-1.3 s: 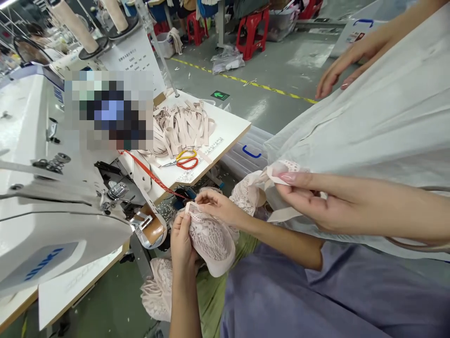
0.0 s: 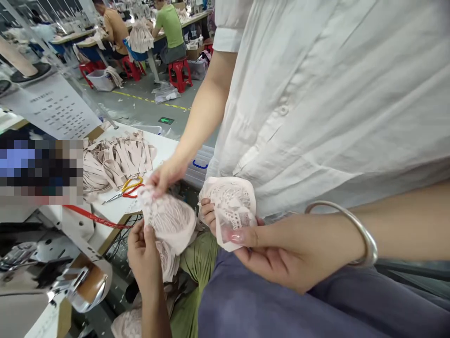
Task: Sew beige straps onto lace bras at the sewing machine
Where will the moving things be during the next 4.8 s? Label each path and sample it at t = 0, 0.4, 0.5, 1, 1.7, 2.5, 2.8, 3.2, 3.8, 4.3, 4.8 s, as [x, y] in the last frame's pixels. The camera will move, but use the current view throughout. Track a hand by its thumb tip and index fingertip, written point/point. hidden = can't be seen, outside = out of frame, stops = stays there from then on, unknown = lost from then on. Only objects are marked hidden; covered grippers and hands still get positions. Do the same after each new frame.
beige lace bra: [169, 228] [165, 253] [165, 257] [136, 307] [141, 280] [122, 314] [114, 285] [113, 295] [107, 303] [107, 302] [104, 305]
beige strap: hidden hidden hidden hidden [100, 189] [102, 283] [86, 270] [93, 291] [84, 306] hidden hidden

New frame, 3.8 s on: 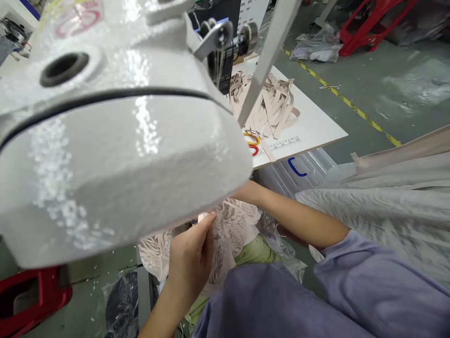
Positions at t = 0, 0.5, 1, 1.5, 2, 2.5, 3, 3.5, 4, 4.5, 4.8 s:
beige lace bra: [229, 235] [228, 234] [227, 235] [227, 233] [227, 230] [228, 226] [233, 223] [236, 226] [237, 223] [234, 219] [235, 218]
beige strap: [203, 216] hidden hidden hidden hidden [202, 195] [195, 199] [200, 202] hidden hidden hidden
left hand: [209, 228]/[216, 214] [202, 221]/[204, 207] [203, 217]/[203, 205] [199, 217]/[200, 205] [202, 214]/[202, 205] [196, 221]/[197, 210] [199, 223]/[200, 213] [207, 223]/[209, 212] [227, 226]/[213, 204] [220, 224]/[213, 202] [220, 223]/[213, 200]
right hand: [194, 179]/[189, 177] [195, 181]/[188, 176] [199, 180]/[198, 182] [201, 180]/[205, 182] [196, 179]/[198, 179] [196, 177]/[197, 176] [197, 176]/[196, 174] [202, 174]/[201, 173] [200, 178]/[202, 177] [196, 173]/[194, 173] [196, 173]/[193, 172]

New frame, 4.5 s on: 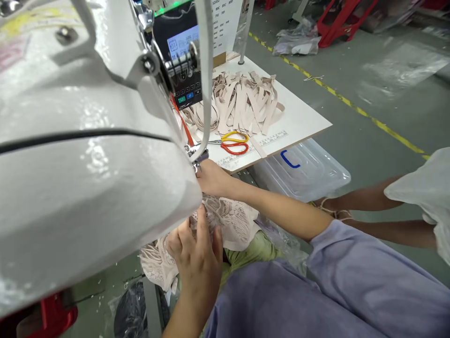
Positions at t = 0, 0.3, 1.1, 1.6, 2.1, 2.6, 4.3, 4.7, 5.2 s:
beige lace bra: [226, 223] [227, 221] [215, 225] [220, 226] [221, 228] [276, 270] [241, 240] [253, 238] [250, 238]
beige strap: hidden hidden hidden [186, 203] [186, 208] [223, 209] [225, 259] hidden hidden
left hand: [213, 228]/[203, 207] [213, 228]/[203, 206] [174, 223]/[181, 231] [178, 222]/[176, 227] [181, 219]/[173, 218] [244, 249]/[255, 250] [213, 269]/[211, 274] unknown
right hand: [185, 180]/[183, 180] [185, 180]/[182, 179] [183, 178]/[179, 178] [186, 177]/[183, 175] [192, 178]/[187, 177] [218, 202]/[224, 201] [219, 279]/[214, 269] [239, 319]/[233, 297] [239, 318]/[242, 310]

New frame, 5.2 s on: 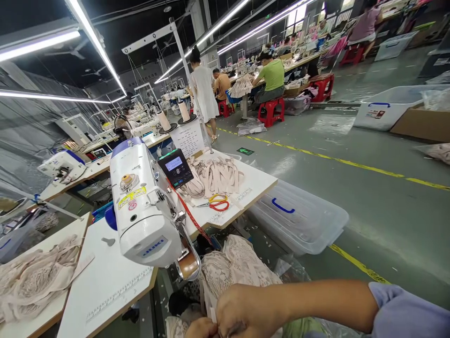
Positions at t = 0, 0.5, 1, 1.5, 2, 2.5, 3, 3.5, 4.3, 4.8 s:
beige lace bra: [231, 274] [234, 280] [219, 283] [220, 292] [218, 289] [216, 292] [209, 281] [206, 280] [211, 270] [213, 269]
beige strap: hidden hidden [216, 308] [210, 281] [214, 283] [210, 277] [193, 261] [192, 260] hidden hidden
right hand: outside [222, 325]/[226, 333] [212, 313]/[209, 319] [207, 280]/[209, 286] [211, 288]/[208, 296] [201, 279]/[203, 283] [193, 261]/[202, 265] [196, 266]/[191, 264] [195, 252]/[184, 249] [195, 252]/[183, 248]

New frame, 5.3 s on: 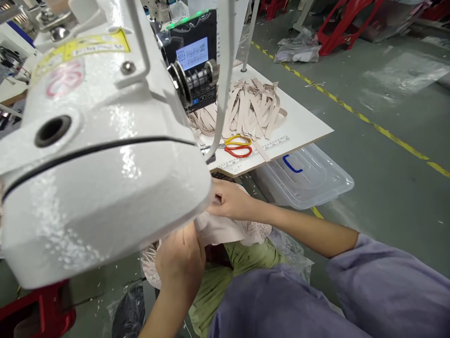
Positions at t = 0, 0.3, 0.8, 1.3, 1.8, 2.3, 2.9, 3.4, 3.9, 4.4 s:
beige lace bra: [226, 229] [224, 231] [229, 235] [215, 261] [218, 247] [230, 248] [240, 245] [226, 253] [221, 249] [217, 252]
beige strap: hidden hidden [204, 217] [179, 254] [210, 267] [201, 258] [234, 253] [226, 276] [205, 300] [199, 295]
red and yellow scissors: [235, 146] [235, 146] [235, 146] [235, 146] [235, 146] [235, 146] [235, 146] [246, 177] [224, 261] [232, 269]
left hand: [192, 229]/[194, 221] [189, 232]/[191, 222] [202, 249]/[202, 245] [170, 266]/[171, 263] [183, 254]/[188, 255] [192, 260]/[198, 257] [197, 243]/[198, 256] [191, 250]/[198, 252] [192, 253]/[200, 254] [187, 251]/[191, 262]
right hand: [207, 203]/[191, 196] [207, 205]/[195, 195] [222, 246]/[225, 247] [183, 247]/[182, 246] [209, 295]/[218, 293] [200, 261]/[193, 247] [220, 209]/[213, 206] [253, 183]/[248, 176] [230, 266]/[217, 249] [238, 275]/[226, 253]

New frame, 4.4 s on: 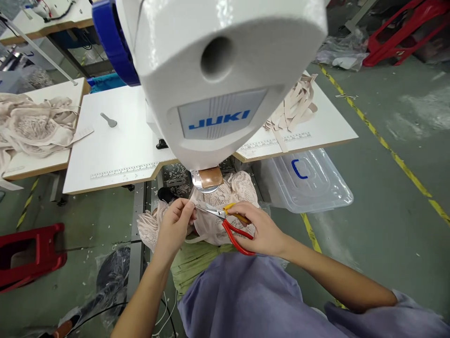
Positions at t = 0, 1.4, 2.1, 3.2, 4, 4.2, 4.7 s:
beige lace bra: [221, 208] [231, 204] [239, 192] [235, 191] [223, 199] [226, 197] [227, 194]
red and yellow scissors: [233, 223] [260, 129] stops
left hand: [194, 202]/[195, 214] [199, 202]/[199, 208] [210, 190]/[210, 180] [201, 183]/[200, 178] [194, 186]/[198, 180] [196, 186]/[199, 180] [198, 184]/[201, 178]
right hand: [233, 234]/[227, 214] [248, 256]/[234, 243] [220, 156]/[223, 158] [211, 150]/[206, 150] [211, 158]/[206, 156] [211, 155]/[208, 152] [220, 154]/[216, 160]

